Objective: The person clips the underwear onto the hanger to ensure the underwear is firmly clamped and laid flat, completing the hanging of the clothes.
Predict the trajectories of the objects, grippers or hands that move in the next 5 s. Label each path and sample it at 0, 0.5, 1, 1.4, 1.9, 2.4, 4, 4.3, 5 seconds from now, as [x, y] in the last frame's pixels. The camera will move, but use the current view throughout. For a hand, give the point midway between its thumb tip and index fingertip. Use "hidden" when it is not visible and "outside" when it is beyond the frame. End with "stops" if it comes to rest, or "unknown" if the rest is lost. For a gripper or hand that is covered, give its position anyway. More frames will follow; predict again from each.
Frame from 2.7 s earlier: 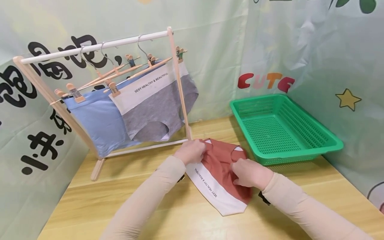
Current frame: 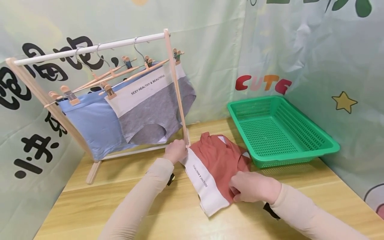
left hand: [187, 149] [182, 149] [181, 148] [180, 152] [193, 133] [200, 163] [199, 191] stops

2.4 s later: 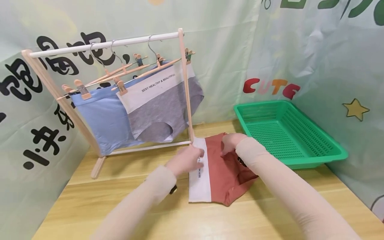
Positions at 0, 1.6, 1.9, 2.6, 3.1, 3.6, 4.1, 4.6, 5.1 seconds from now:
rust-red underwear with white waistband: [221, 169] [221, 165] [222, 166] [221, 168] [222, 170] [224, 171] [224, 174] [226, 178] [226, 180]
left hand: [205, 163] [204, 191] [204, 191] [205, 194] [209, 191] [213, 192] [214, 194] [215, 200] [216, 201]
right hand: [226, 153] [249, 195] unknown

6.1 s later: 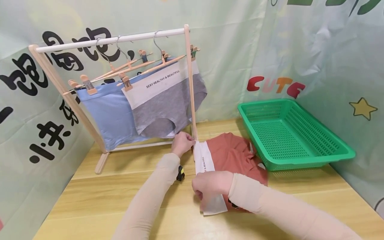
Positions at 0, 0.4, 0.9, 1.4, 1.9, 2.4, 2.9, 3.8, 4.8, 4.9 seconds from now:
rust-red underwear with white waistband: [229, 167] [226, 169] [224, 170] [223, 167] [223, 171] [223, 172] [221, 178] stops
left hand: [197, 143] [193, 142] [190, 142] [196, 156] [198, 161] [195, 164] [179, 149] [89, 64] [110, 74] [107, 74]
right hand: [207, 207] [211, 208] [199, 210] [206, 200] [206, 205] [204, 207] [200, 196] [190, 160] [191, 164] [191, 165]

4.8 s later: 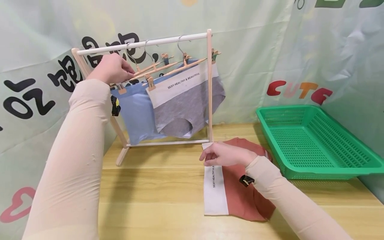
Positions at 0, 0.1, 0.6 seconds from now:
wooden clip hanger: [137, 73] [136, 73] [117, 69]
left hand: [136, 74] [134, 74] [119, 70]

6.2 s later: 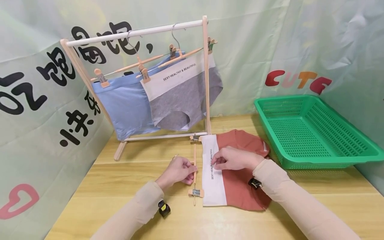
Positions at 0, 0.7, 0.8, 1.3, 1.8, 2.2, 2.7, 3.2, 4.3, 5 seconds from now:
left hand: [199, 173] [195, 196] [194, 195] [193, 194] [193, 196] [191, 195] [194, 194] [194, 194] [198, 198] [191, 165]
right hand: [217, 169] [214, 209] [213, 209] [213, 207] [212, 208] [213, 207] [214, 205] [215, 206] [214, 206] [211, 150]

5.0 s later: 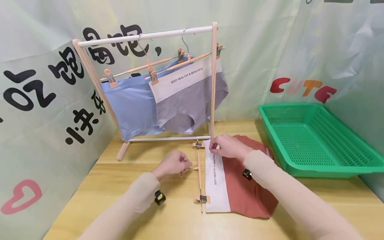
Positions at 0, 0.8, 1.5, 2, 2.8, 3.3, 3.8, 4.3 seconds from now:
left hand: [194, 168] [197, 146] [195, 145] [195, 146] [195, 148] [195, 147] [195, 144] [197, 143]
right hand: [214, 154] [209, 142] [210, 142] [208, 139] stops

